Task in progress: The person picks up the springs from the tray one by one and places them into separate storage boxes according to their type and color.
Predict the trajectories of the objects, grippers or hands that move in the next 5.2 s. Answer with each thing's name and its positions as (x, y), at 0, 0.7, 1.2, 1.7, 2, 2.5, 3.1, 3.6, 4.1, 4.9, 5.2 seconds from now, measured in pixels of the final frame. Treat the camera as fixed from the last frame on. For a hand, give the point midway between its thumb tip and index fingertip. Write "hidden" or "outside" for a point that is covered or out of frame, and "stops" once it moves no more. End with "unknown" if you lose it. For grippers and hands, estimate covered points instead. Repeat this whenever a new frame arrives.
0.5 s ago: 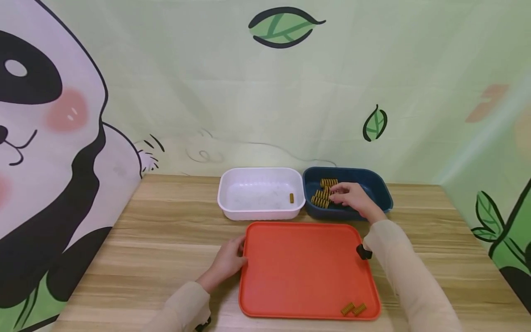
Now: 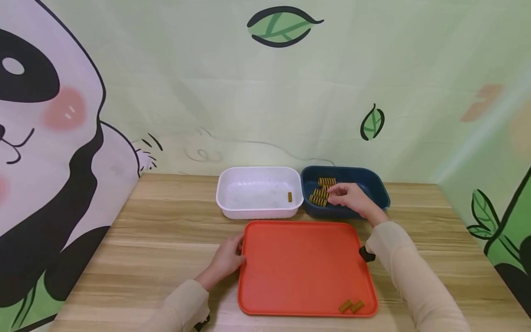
right hand: (321, 193) (320, 202) (318, 210) (318, 218) (317, 224) (317, 235) (315, 246) (318, 254) (321, 265) (328, 279) (329, 284)

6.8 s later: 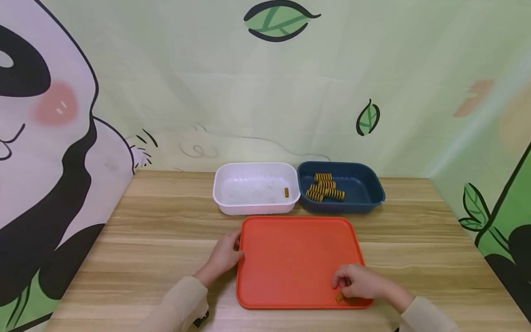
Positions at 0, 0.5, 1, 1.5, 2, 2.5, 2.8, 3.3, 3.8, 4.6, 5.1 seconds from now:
small yellow spring: (340, 297) (340, 297) (337, 287) (335, 288) (336, 286) (332, 277) (329, 271) (326, 261) (323, 253) (315, 237) (310, 223)
right hand: (331, 281) (329, 282) (327, 275) (328, 278) (331, 276) (327, 269) (323, 263) (320, 254) (316, 247) (310, 233) (306, 220)

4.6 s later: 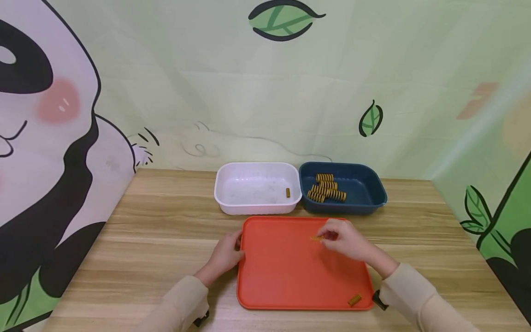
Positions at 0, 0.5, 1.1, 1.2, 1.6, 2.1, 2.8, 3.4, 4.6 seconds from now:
small yellow spring: (317, 238) (311, 223) (305, 214) (304, 213) (301, 209) (299, 205) (293, 200) (286, 196) (279, 192)
right hand: (312, 233) (308, 221) (302, 212) (301, 211) (298, 208) (294, 203) (290, 199) (283, 196) (276, 191)

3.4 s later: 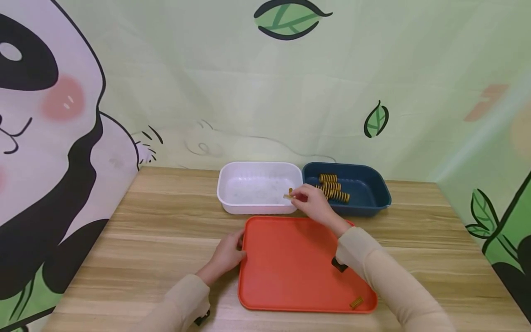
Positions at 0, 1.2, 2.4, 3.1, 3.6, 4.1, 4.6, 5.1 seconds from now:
small yellow spring: (289, 196) (282, 192) (273, 191) (269, 188) (268, 191) (268, 196) (269, 198) (271, 203)
right hand: (286, 196) (279, 191) (271, 190) (267, 187) (266, 190) (265, 195) (266, 195) (266, 191)

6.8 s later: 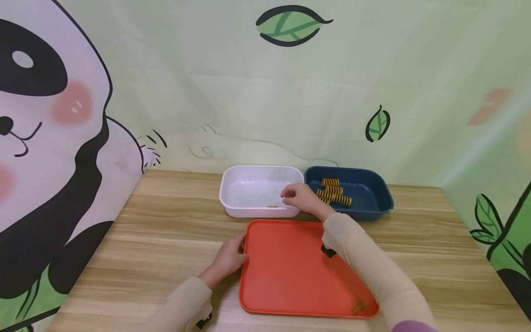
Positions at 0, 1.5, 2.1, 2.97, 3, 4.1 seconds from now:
right hand: (278, 197) (288, 215) (292, 225) (297, 239) (298, 239) (310, 253)

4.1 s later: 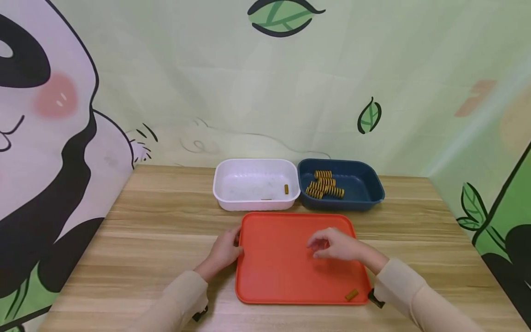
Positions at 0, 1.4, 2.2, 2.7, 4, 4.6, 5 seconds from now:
small yellow spring: (352, 295) (352, 295) (352, 295) (352, 295) (350, 292) (348, 289) (347, 281)
right hand: (304, 245) (322, 263) (330, 271) (335, 277) (342, 282) (339, 280) (338, 272)

